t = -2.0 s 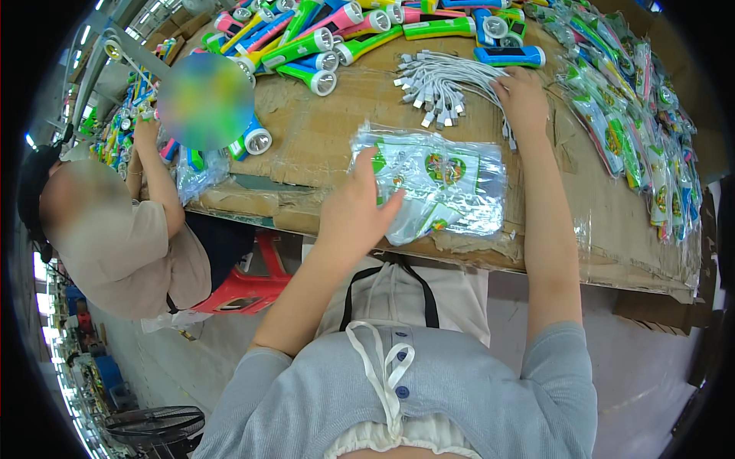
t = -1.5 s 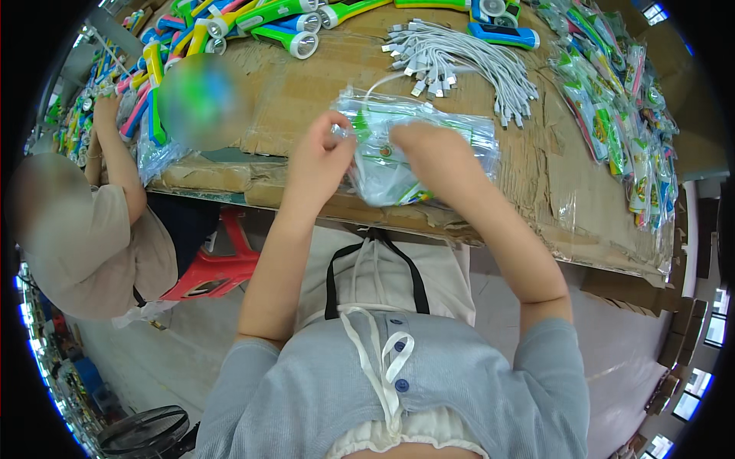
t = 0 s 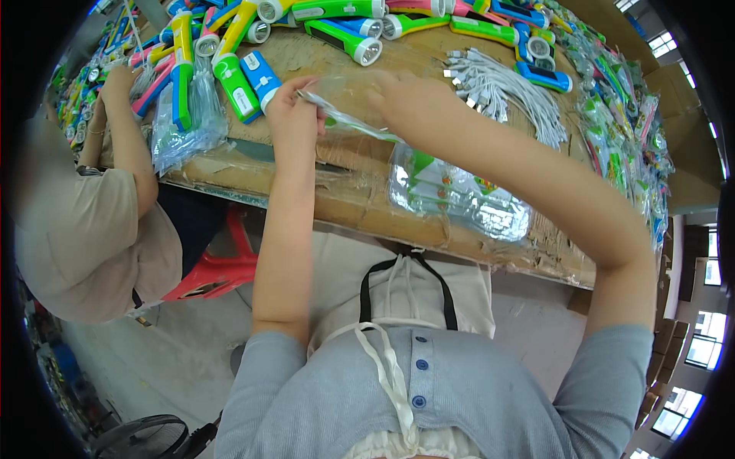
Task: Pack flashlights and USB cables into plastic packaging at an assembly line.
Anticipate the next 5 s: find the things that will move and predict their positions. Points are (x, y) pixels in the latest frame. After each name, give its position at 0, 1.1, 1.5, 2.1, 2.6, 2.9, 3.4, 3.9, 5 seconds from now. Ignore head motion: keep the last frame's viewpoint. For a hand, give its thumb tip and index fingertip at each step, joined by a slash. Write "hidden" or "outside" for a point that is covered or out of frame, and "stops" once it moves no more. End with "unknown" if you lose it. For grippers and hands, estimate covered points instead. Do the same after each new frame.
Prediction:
yellow and green flashlight: (339, 8) (358, 6) (503, 60) (424, 140) (431, 113) (416, 134) (416, 127) (510, 165) (642, 165)
clear printed plastic bag: (350, 115) (371, 72) (417, 103) (424, 128) (429, 151) (425, 144) (429, 132) (544, 186) (642, 165)
white USB cable: (350, 119) (377, 76) (405, 101) hidden hidden hidden hidden hidden hidden
left hand: (318, 93)/(321, 84) (333, 94)/(332, 91) (379, 101)/(369, 110) (378, 105)/(382, 113) (369, 115)/(372, 111) (345, 108)/(347, 101) (312, 111)/(307, 101) (472, 149)/(468, 137) (451, 158)/(455, 139)
right hand: (392, 127)/(387, 110) (385, 24)/outside (485, 29)/(527, 0) (415, 163)/(412, 110) (420, 139)/(424, 83) (445, 150)/(404, 124) (464, 139)/(464, 125) (471, 156)/(483, 134) (569, 148)/(574, 132)

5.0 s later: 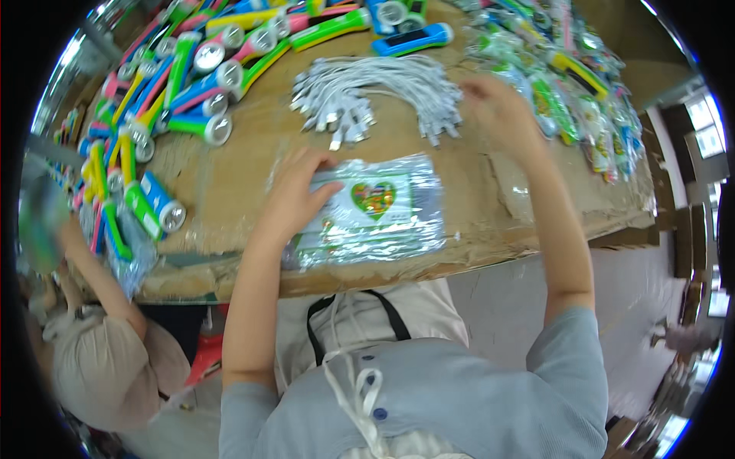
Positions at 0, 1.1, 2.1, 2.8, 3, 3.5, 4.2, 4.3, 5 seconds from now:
blue and green flashlight: (412, 40) (412, 40) (412, 40) (412, 40) (412, 40) (412, 40) (420, 34) (433, 26) (347, 222)
clear printed plastic bag: (367, 207) (358, 213) (357, 203) (363, 201) (360, 204) (350, 198) (357, 203) (361, 204) (360, 208)
white USB cable: hidden hidden hidden (402, 54) (362, 59) (374, 152) (377, 203) (380, 203) (354, 240)
left hand: (333, 186)/(329, 166) (356, 188)/(347, 178) (342, 201)/(342, 196) (317, 208)/(300, 197) (304, 189)/(296, 188) (311, 175)/(306, 182) (307, 181)/(304, 186) (307, 180)/(304, 185) (298, 182)/(294, 190)
right hand: (465, 103)/(465, 81) (369, 185)/(368, 175) (369, 169)/(371, 164) (388, 46)/(396, 42) (350, 47)/(350, 57) (386, 229)/(392, 224) (443, 36)/(443, 6) (441, 20)/outside (340, 168)/(334, 140)

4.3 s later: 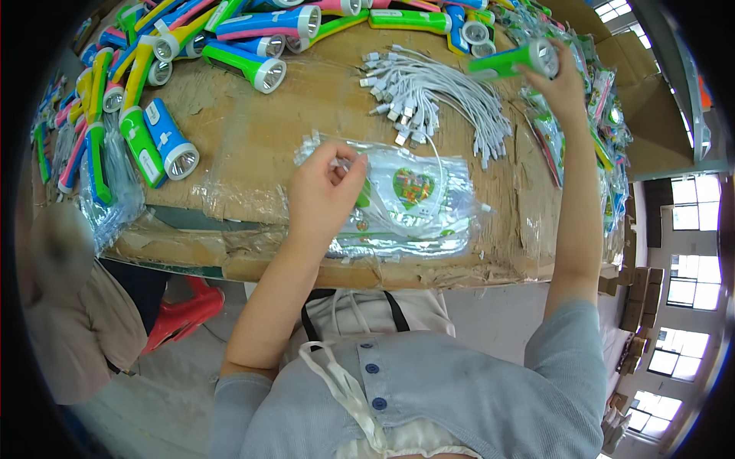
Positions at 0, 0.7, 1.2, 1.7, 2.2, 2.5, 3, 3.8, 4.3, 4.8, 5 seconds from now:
blue and green flashlight: (513, 62) (427, 237) (408, 203) (375, 228) (463, 225) (582, 118) hidden hidden hidden hidden hidden
clear printed plastic bag: (408, 201) (413, 208) (390, 180) (378, 195) (412, 198) (575, 115) hidden hidden hidden hidden hidden
clear printed plastic bag: hidden hidden hidden hidden hidden (399, 193) (388, 192) (387, 192) (389, 174) (398, 200) (386, 191)
white USB cable: (434, 207) (402, 237) hidden hidden hidden hidden hidden hidden hidden hidden hidden
white USB cable: hidden hidden hidden hidden hidden hidden hidden hidden hidden (477, 87) (438, 132)
left hand: (364, 162)/(357, 166) (365, 162)/(353, 169) (339, 135)/(328, 141) (426, 208)/(431, 186) (370, 178)/(372, 174) (368, 146)/(367, 137) (375, 159)/(373, 150) (374, 157)/(377, 152) (363, 209)/(365, 201) (356, 194)/(335, 177) (356, 179)/(338, 167)
right hand: (526, 62)/(541, 41) (416, 163)/(416, 134) (424, 190)/(418, 173) (424, 188)/(432, 167) (466, 173)/(483, 172) (616, 144)/(621, 146) (401, 157)/(404, 141) (399, 163)/(400, 152) (406, 138)/(403, 135) (477, 87)/(479, 85) (472, 115)/(470, 114)

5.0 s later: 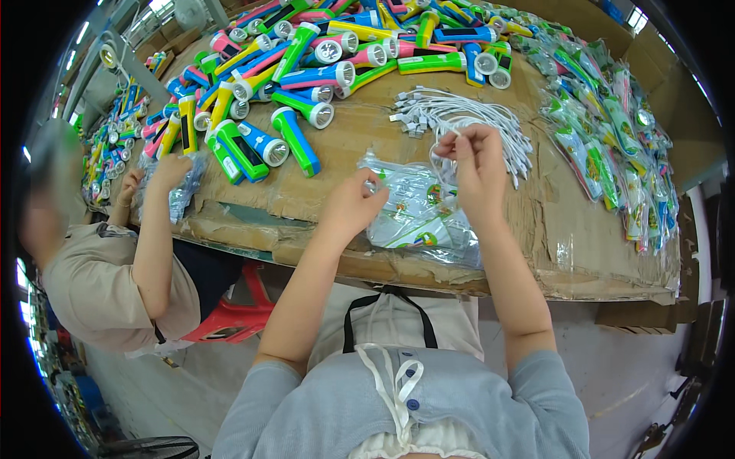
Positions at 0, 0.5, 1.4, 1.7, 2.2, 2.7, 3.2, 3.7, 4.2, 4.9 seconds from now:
green and blue flashlight: (295, 141) (295, 141) (300, 136) (329, 111) (377, 212) (385, 210) (370, 231) (573, 213) (596, 208) (596, 208)
clear printed plastic bag: (416, 209) (429, 216) (385, 223) (405, 215) (392, 216) (392, 216) (400, 242) (575, 213) (596, 208) (596, 208)
clear printed plastic bag: hidden hidden hidden hidden hidden (429, 198) (429, 198) (429, 198) (427, 205) (407, 200)
white USB cable: (440, 147) (470, 41) (399, 187) (382, 223) hidden hidden hidden hidden hidden hidden
left hand: (388, 197)/(375, 188) (389, 193)/(386, 195) (362, 186)/(359, 183) (352, 182)/(348, 182) (355, 187)/(350, 170) (408, 236)/(413, 211) (442, 245)/(441, 231) (400, 184)/(397, 171) (410, 186)/(405, 180) (400, 186)/(399, 182)
right hand: (465, 128)/(465, 128) (509, 27)/(507, 29) (305, 154)/(318, 133) (340, 155)/(349, 110) (410, 231)/(406, 193) (428, 236)/(436, 220) (445, 242)/(461, 224) (611, 205)/(621, 202) (440, 140)/(422, 117) (441, 192)/(449, 187)

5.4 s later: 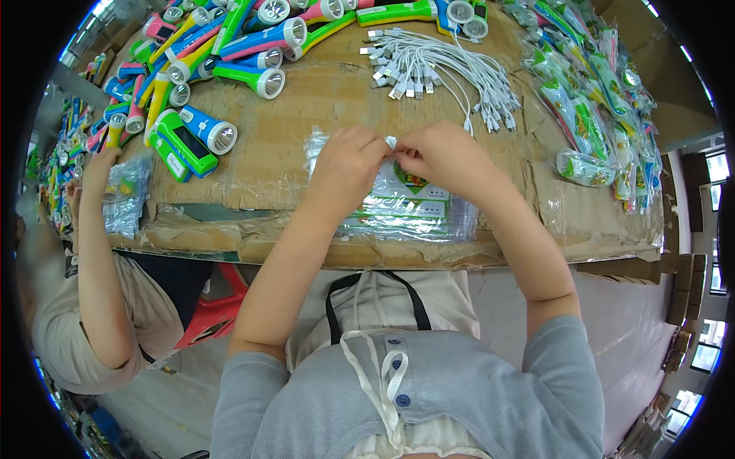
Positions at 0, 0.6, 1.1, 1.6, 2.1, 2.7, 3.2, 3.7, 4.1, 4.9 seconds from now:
blue and pink flashlight: (264, 40) (264, 40) (264, 40) (264, 40) (264, 40) (264, 40) (264, 40) (314, 73) (323, 180) (363, 181)
clear printed plastic bag: (396, 186) (405, 186) (413, 188) (408, 181) (410, 181) (370, 173) (349, 161) (354, 170) (350, 174) (368, 172)
white USB cable: (458, 38) (458, 38) (462, 34) (456, 24) (477, 29) (368, 199) (339, 184) (356, 185) hidden hidden
left hand: (385, 158)/(385, 154) (386, 162)/(389, 157) (375, 229)/(367, 223) (357, 163)/(349, 148) (363, 148)/(359, 146) (340, 158)/(333, 167) (301, 171)/(296, 181) (300, 154)/(298, 165) (287, 165)/(283, 172) (331, 176)/(326, 167)
right hand: (402, 158)/(405, 153) (406, 155)/(405, 151) (456, 39)/(463, 40) (463, 33)/(465, 34) (482, 5)/(488, 11) (406, 206)/(410, 204) (303, 64)/(298, 34) (298, 54)/(313, 40) (343, 212)/(332, 156) (438, 158)/(456, 147)

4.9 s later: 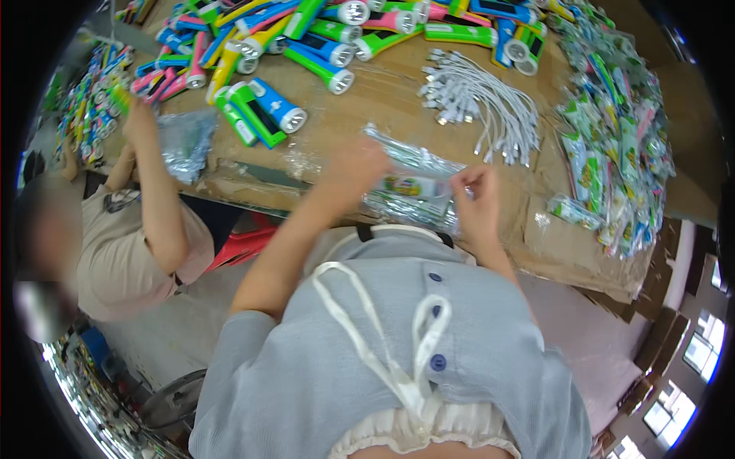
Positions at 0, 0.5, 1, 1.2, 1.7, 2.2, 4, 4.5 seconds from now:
blue and pink flashlight: (402, 186) (566, 162) (566, 162) (566, 162) (566, 162) (566, 162) (566, 162) hidden
clear printed plastic bag: (408, 186) (566, 162) stops
clear printed plastic bag: hidden (418, 191) (408, 195) (407, 189) (399, 187) (398, 182) (376, 163) (378, 176)
left hand: (378, 172)/(376, 165) (409, 169)/(413, 155) (403, 181)/(405, 173) (394, 172)/(394, 167) (392, 169)/(393, 164) (393, 163)/(395, 158) (351, 145)/(344, 146) (343, 146)/(339, 148)
right hand: (458, 179)/(473, 175) (490, 169)/(495, 159) (414, 188)/(419, 180) (431, 186)/(436, 181) (404, 174)/(409, 172) (405, 170)/(409, 164) (389, 181)/(388, 179) (409, 209)/(408, 205)

